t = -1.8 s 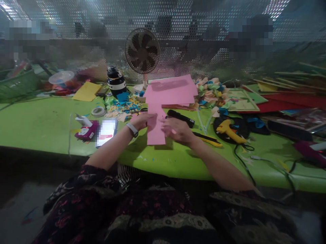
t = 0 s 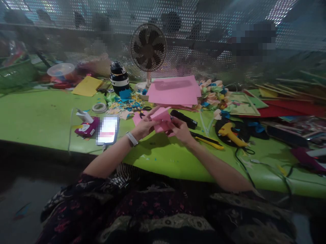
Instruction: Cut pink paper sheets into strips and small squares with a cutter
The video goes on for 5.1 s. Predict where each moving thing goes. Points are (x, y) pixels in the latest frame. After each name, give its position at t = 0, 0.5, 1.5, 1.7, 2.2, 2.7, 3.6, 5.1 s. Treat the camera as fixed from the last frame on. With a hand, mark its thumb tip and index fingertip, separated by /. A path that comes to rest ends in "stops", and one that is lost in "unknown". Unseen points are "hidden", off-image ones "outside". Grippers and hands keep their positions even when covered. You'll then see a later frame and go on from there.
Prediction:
pink paper strip: (161, 119) (162, 115) (169, 120) (168, 119) (166, 118) (164, 117) (161, 121) (155, 128)
yellow and black cutter: (209, 142) (209, 142) (209, 142) (209, 142) (209, 142) (209, 142) (209, 142) (196, 135)
left hand: (164, 121)/(162, 106) (163, 119)/(161, 115) (168, 134)/(167, 127) (168, 136)/(167, 130) (166, 133)/(166, 128) (164, 131)/(164, 122) (165, 131)/(162, 121) (150, 133)/(145, 125)
right hand: (164, 122)/(167, 126) (166, 121)/(168, 125) (168, 118)/(173, 123) (169, 118)/(173, 122) (165, 121)/(168, 124) (162, 131)/(165, 131) (162, 130)/(168, 132) (198, 140)/(196, 135)

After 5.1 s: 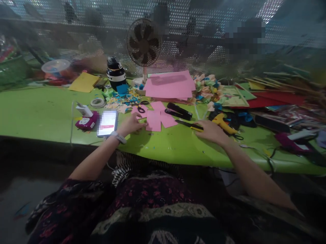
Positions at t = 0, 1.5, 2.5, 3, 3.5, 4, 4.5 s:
yellow and black cutter: (192, 125) (175, 130) (174, 130) (173, 131) (171, 132) (170, 131) (166, 132)
left hand: (148, 125)/(143, 118) (152, 133)/(157, 123) (157, 142)/(157, 125) (157, 142)/(156, 124) (149, 124)/(153, 123) stops
right hand: (194, 131)/(192, 126) (179, 134)/(173, 129) (175, 133)/(169, 130) (172, 134)/(166, 130) (172, 134)/(166, 131) (170, 134)/(164, 131) (165, 134)/(161, 133)

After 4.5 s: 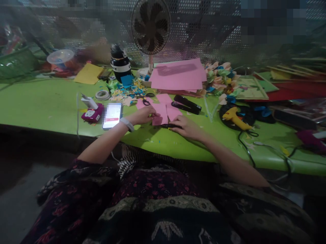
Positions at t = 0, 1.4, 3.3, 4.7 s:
pink paper strip: (160, 115) (160, 116) (163, 122) (168, 104)
yellow and black cutter: (172, 126) hidden (211, 123) (211, 123)
left hand: (154, 118)/(157, 118) (159, 124)/(160, 116) (142, 107)/(139, 102) (162, 97)/(166, 101)
right hand: (171, 129)/(167, 127) (160, 108)/(160, 104) (166, 109)/(165, 110) (170, 106)/(171, 111)

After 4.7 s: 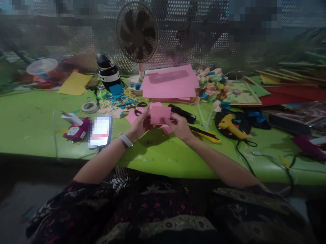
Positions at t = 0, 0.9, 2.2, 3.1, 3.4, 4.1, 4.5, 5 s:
pink paper strip: (160, 115) (160, 117) (162, 122) (155, 120) (156, 119) (159, 115) (155, 113) (152, 120)
left hand: (153, 108)/(158, 112) (161, 120)/(162, 118) (165, 129)/(163, 131) (161, 128)/(159, 127) (160, 129)/(159, 127) (153, 114)/(151, 114) (151, 119)/(148, 110) (150, 122)/(148, 116)
right hand: (162, 119)/(164, 122) (162, 119)/(167, 125) (165, 116)/(169, 119) (161, 129)/(164, 131) (160, 129)/(164, 130) (164, 126)/(165, 126) (169, 121)/(168, 122) (184, 115)/(185, 108)

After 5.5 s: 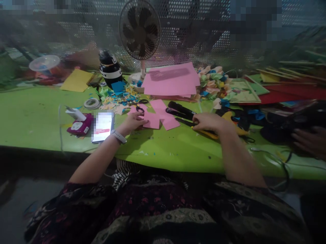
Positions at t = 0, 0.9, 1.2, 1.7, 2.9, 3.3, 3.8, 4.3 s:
yellow and black cutter: (200, 129) (182, 124) (179, 125) (177, 127) hidden (172, 133) (169, 134) (168, 134)
left hand: (150, 123)/(147, 117) (150, 119)/(147, 114) (151, 121)/(147, 118) (150, 132)/(155, 128) (159, 149)/(158, 128) (148, 127)/(151, 124) stops
right hand: (194, 128)/(194, 125) (180, 128)/(177, 124) (177, 128)/(171, 124) (177, 129)/(170, 126) unknown

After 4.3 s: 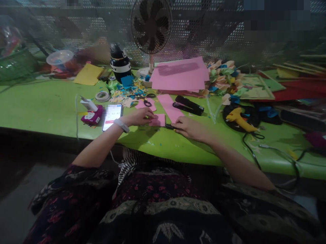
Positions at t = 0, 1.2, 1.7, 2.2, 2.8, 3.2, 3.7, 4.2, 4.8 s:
pink paper strip: (157, 121) (157, 121) (157, 121) (158, 121) (159, 120) (149, 115) (140, 109) (144, 108) (146, 106)
yellow and black cutter: (174, 127) (170, 129) (166, 128) (186, 125) (201, 120) (205, 122) (211, 125) stops
left hand: (152, 121)/(156, 120) (151, 119)/(155, 120) (151, 120)/(154, 120) (155, 123)/(157, 118) (155, 124)/(155, 118) (147, 120)/(147, 114) (139, 112)/(138, 107) (142, 112)/(141, 107) (145, 109)/(142, 105)
right hand: (174, 130)/(170, 129) (170, 130)/(166, 129) (167, 131)/(163, 130) (187, 128)/(180, 124) (202, 124)/(197, 120) (183, 113)/(181, 111) (150, 107)/(150, 104) (150, 104)/(148, 103) (150, 99)/(149, 101)

